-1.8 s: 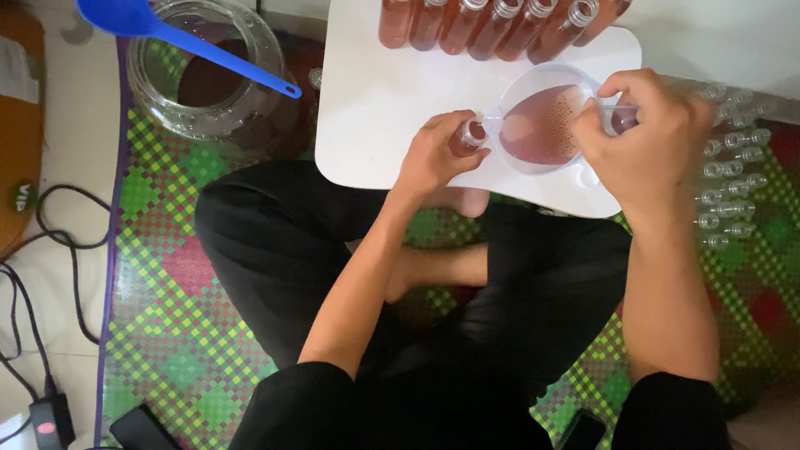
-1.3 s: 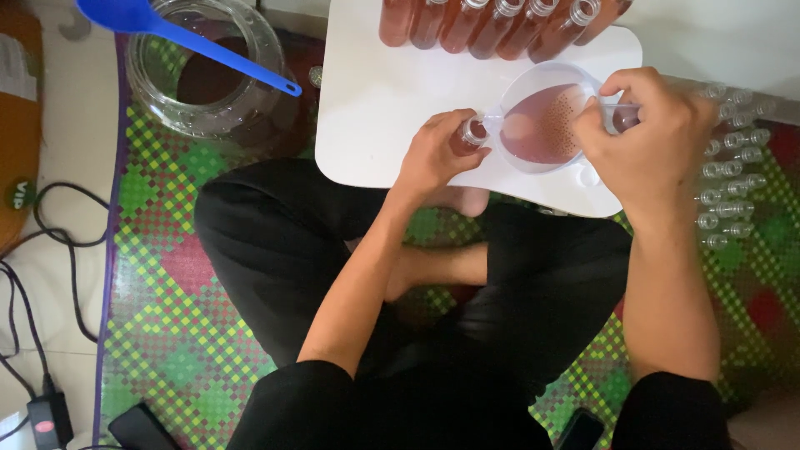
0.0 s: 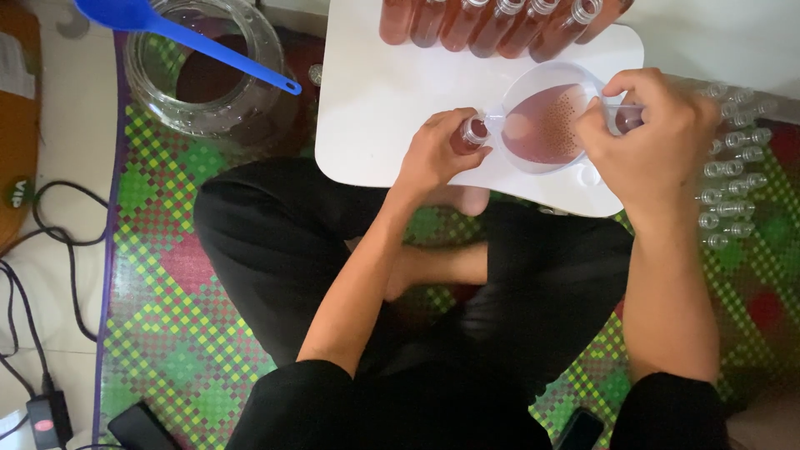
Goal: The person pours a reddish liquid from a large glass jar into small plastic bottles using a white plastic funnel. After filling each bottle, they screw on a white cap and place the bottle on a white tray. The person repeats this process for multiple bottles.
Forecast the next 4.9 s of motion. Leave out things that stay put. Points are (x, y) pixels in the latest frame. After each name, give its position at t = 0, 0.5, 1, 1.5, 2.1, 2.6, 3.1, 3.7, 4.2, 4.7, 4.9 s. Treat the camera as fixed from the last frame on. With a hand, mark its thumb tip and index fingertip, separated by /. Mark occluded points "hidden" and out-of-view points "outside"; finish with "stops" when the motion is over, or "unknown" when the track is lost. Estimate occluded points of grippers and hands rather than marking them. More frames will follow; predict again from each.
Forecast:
translucent plastic measuring cup: (552, 117) (552, 120) (544, 126) (529, 114) (513, 93) stops
white bottle cap: hidden hidden hidden hidden hidden hidden hidden (571, 172) (507, 156) (470, 130) (464, 130)
left hand: (485, 154)/(477, 115) (483, 154)/(476, 117) (482, 155)/(472, 116) (483, 158)/(470, 123) (479, 154)/(458, 125) stops
right hand: (603, 103)/(612, 95) (601, 105)/(610, 99) (594, 133)/(600, 122) (572, 122)/(575, 122) (565, 122)/(563, 122) (561, 177)/(575, 170) (567, 179)/(572, 164) (559, 178)/(574, 163) (499, 164)/(512, 154) (463, 143)/(470, 137) (459, 142)/(462, 129)

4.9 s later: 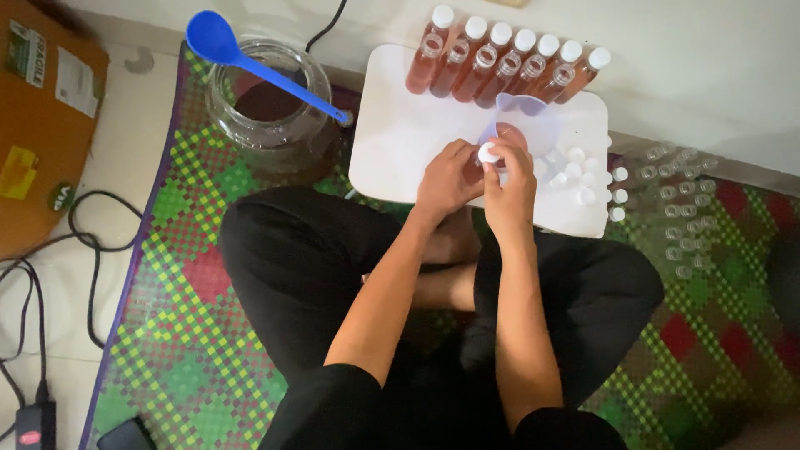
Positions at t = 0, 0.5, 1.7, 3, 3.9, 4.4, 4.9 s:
translucent plastic measuring cup: (524, 127) (524, 127) (524, 127) (524, 127) (547, 145) (519, 143) (482, 142)
small clear plastic bottle: (476, 167) (482, 169) (490, 182) (532, 218) (645, 114) (658, 115) (658, 115)
small clear plastic bottle: (554, 86) (554, 86) (554, 86) (554, 86) (554, 86) (554, 86) (561, 105)
white bottle cap: (489, 153) (500, 159) (517, 177) (560, 207) (665, 100) (678, 103) (678, 103)
left hand: (490, 183)/(481, 155) (487, 186)/(481, 156) (482, 183)/(476, 175) (515, 219)/(502, 202) (582, 200)/(591, 160) (538, 177)/(547, 163) (496, 213)/(533, 165)
right hand: (483, 163)/(487, 152) (477, 154)/(493, 156) (479, 171)/(492, 172) (496, 206)/(526, 182) (615, 112)/(645, 86) (613, 118)/(672, 96) (568, 105)/(607, 83)

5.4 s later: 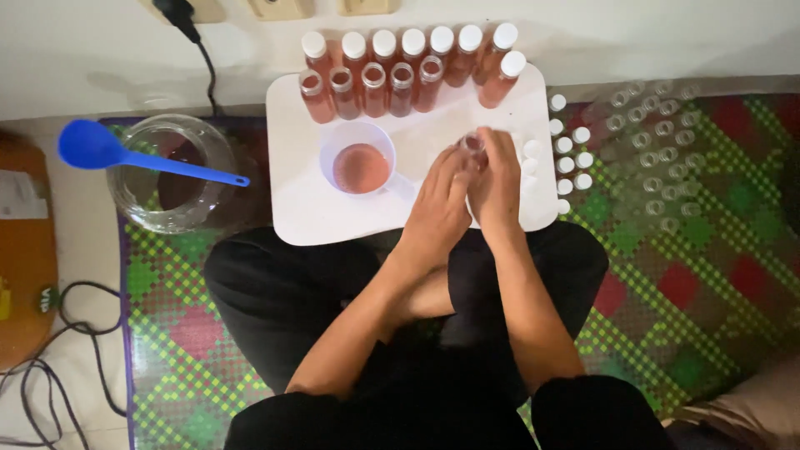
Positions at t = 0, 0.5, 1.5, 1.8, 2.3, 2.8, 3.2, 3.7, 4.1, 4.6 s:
small clear plastic bottle: (472, 155) (468, 192) (470, 193) (465, 195) (467, 200) (470, 199) (475, 197) (476, 124) (476, 94) (487, 86)
white bottle cap: hidden hidden (509, 181) (484, 185) (475, 191) (480, 186) (480, 185) (485, 109) (486, 79) (492, 75)
left hand: (457, 187)/(470, 172) (465, 207)/(460, 170) (471, 209)/(467, 170) (474, 210)/(465, 171) (474, 210)/(469, 169) (471, 210)/(468, 172) (469, 213)/(466, 172) (468, 212)/(456, 168) (467, 214)/(451, 169) (476, 213)/(440, 162)
right hand: (466, 152)/(470, 132) (474, 212)/(490, 172) (503, 192)/(510, 175) (476, 196)/(485, 186) (475, 198)/(474, 195) (467, 194)/(485, 193) (456, 199)/(490, 179) (462, 130)/(490, 111) (464, 113)/(498, 80) (433, 99)/(452, 54)

